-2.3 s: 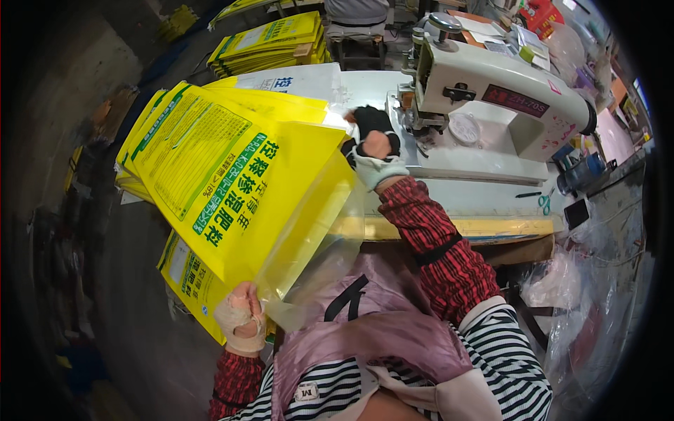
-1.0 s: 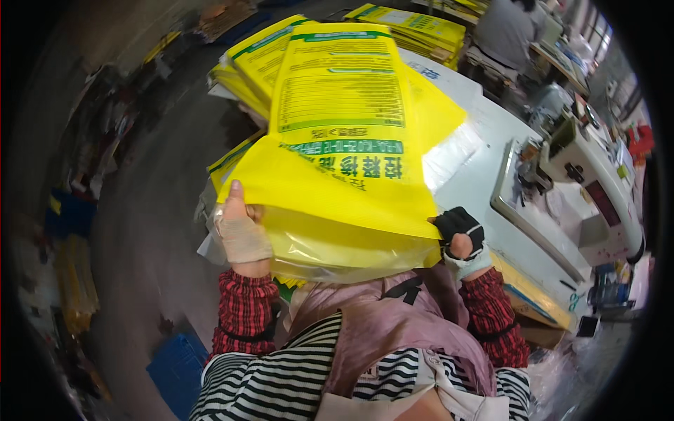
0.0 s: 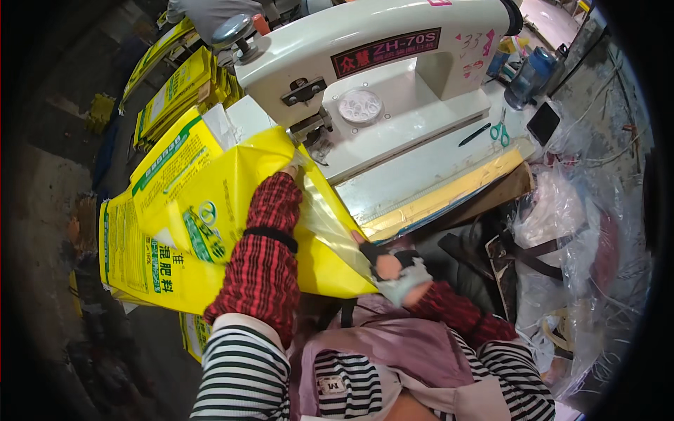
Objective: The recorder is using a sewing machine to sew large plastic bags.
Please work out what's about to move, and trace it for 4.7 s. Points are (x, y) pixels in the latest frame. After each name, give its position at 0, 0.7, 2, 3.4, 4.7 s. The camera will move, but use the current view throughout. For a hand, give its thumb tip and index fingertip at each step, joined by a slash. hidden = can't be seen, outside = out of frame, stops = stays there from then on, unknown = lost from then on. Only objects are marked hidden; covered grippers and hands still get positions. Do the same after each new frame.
yellow printed plastic bag: (244, 205) (229, 187) (222, 187) (223, 174) (229, 158)
left hand: (294, 142)/(289, 138) (286, 265)/(283, 262) (317, 280)/(312, 277) (320, 266)/(311, 253) (268, 227)/(261, 218)
right hand: (370, 269)/(367, 256) (319, 195)/(315, 179) (319, 220)/(313, 199) (316, 218)/(321, 196) (325, 214)/(337, 189)

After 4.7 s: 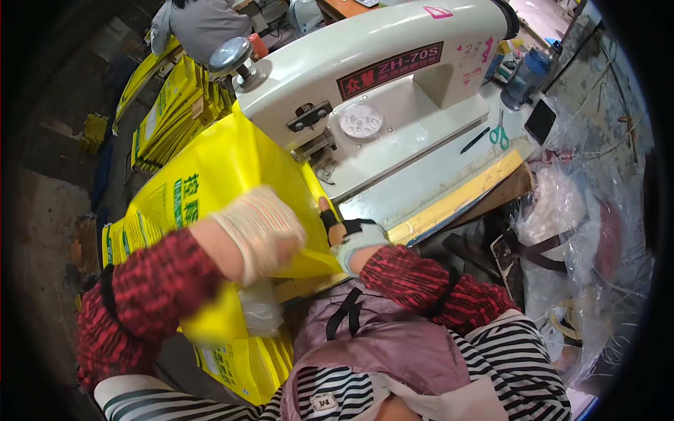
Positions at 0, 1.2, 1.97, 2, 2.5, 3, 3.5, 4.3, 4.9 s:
yellow printed plastic bag: (234, 184) (219, 221) (222, 226) (221, 226) (195, 211) (192, 248) (166, 247) (193, 289) (208, 302)
left hand: (283, 254)/(274, 245) (318, 225)/(313, 223) (352, 288)/(344, 283) (350, 283)/(345, 280) (318, 221)/(314, 209) (159, 315)/(187, 306) (90, 316)/(95, 305) (244, 353)/(248, 338) (262, 370)/(268, 361)
right hand: (334, 231)/(343, 204) (335, 264)/(330, 246) (329, 228)/(342, 224) (328, 226)/(342, 222) (307, 212)/(309, 202) (304, 175)/(305, 166) (334, 228)/(327, 207) (275, 385)/(259, 379) (274, 246)/(278, 231)

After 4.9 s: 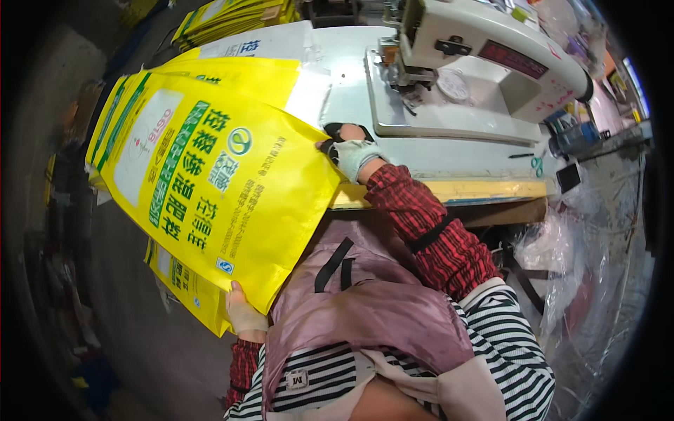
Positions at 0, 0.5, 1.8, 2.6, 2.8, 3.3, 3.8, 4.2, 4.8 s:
yellow printed plastic bag: (211, 179) (212, 187) (179, 256) stops
yellow printed plastic bag: (242, 79) (242, 79) (185, 136) (199, 133) (197, 130) (200, 133) (192, 136) (193, 135) (187, 134)
left hand: (234, 281)/(243, 273) (261, 297)/(254, 297) (212, 232)/(194, 221) (275, 137)/(274, 140) (270, 131)/(269, 137) (259, 141)/(262, 145) (260, 141)/(262, 145) (264, 144)/(265, 144) (272, 145)/(272, 147)
right hand: (321, 147)/(327, 138) (341, 192)/(343, 182) (314, 250)/(304, 240) (292, 135)/(298, 135) (303, 131)/(303, 136) (322, 155)/(324, 156) (348, 344)/(331, 311) (360, 345)/(343, 315) (357, 196)/(336, 177)

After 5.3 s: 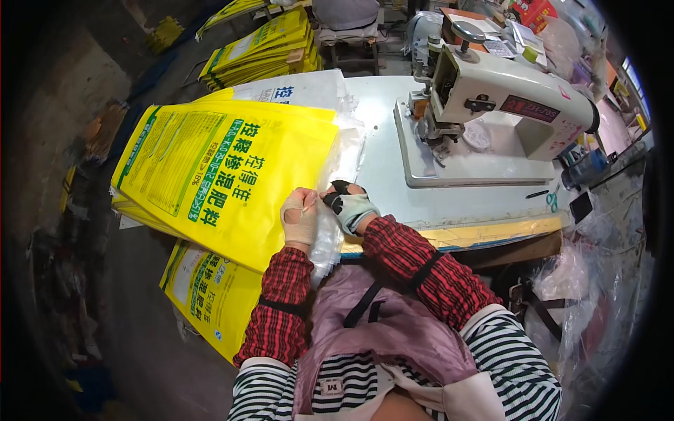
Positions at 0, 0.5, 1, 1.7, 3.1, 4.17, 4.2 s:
yellow printed plastic bag: (226, 174) (253, 180) (265, 204) (268, 220) (239, 241) (336, 125) (337, 121)
left hand: (314, 195)/(315, 198) (288, 182)/(282, 185) (284, 266)/(281, 268) (321, 310)/(321, 311) (157, 316)/(170, 308) (375, 137)/(367, 137) (368, 141)/(358, 140)
right hand: (325, 195)/(332, 199) (376, 220)/(374, 210) (375, 201)/(375, 194) (372, 168)/(366, 155) (369, 263)/(359, 257) (419, 216)/(417, 208) (416, 199)/(415, 193)

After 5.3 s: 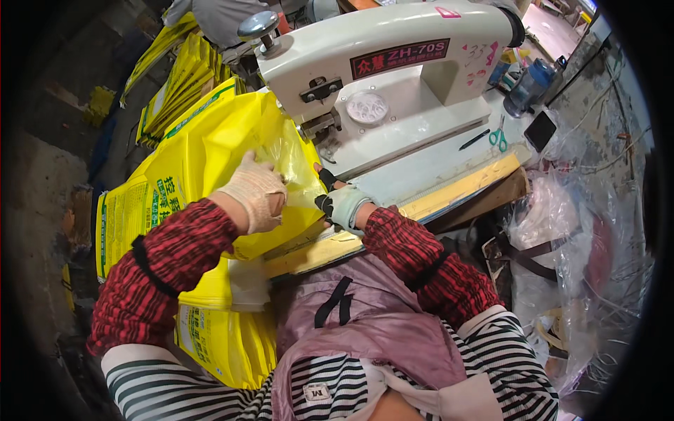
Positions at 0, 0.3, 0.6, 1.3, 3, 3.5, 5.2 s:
yellow printed plastic bag: (216, 174) (216, 195) (218, 169) (235, 188) (222, 181) (215, 150) (194, 188)
left hand: (292, 239)/(279, 222) (331, 286)/(324, 280) (270, 218)/(269, 207) (319, 296)/(317, 293) (275, 204)/(281, 205) (326, 226)/(309, 220) (239, 260)/(229, 251)
right hand: (319, 210)/(316, 203) (322, 228)/(319, 196) (316, 185)/(323, 176) (314, 190)/(324, 182) (330, 237)/(333, 229) (309, 197)/(321, 202) (272, 286)/(276, 288)

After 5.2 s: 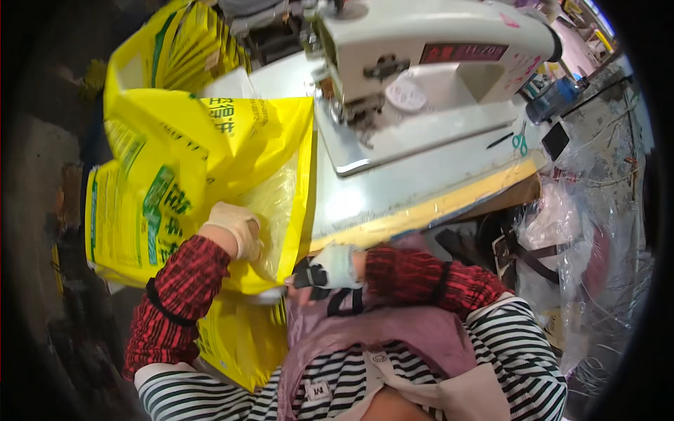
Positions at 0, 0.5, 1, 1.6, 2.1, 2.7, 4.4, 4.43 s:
yellow printed plastic bag: (205, 163) (212, 201) (207, 202) (206, 195) (220, 192) (237, 191) (241, 184) (241, 183)
left hand: (255, 248)/(243, 237) (290, 223)/(288, 212) (306, 230)/(297, 213) (323, 226)/(305, 197) (328, 229)/(316, 195) (338, 235)/(329, 205) (332, 239)/(326, 215) (327, 240)/(323, 219)
right hand: (296, 278)/(298, 279) (312, 272)/(306, 253) (323, 254)/(325, 246) (337, 244)/(345, 236) (341, 252)/(349, 244) (348, 258)/(355, 252) (372, 200)/(379, 197) (370, 199)/(378, 197)

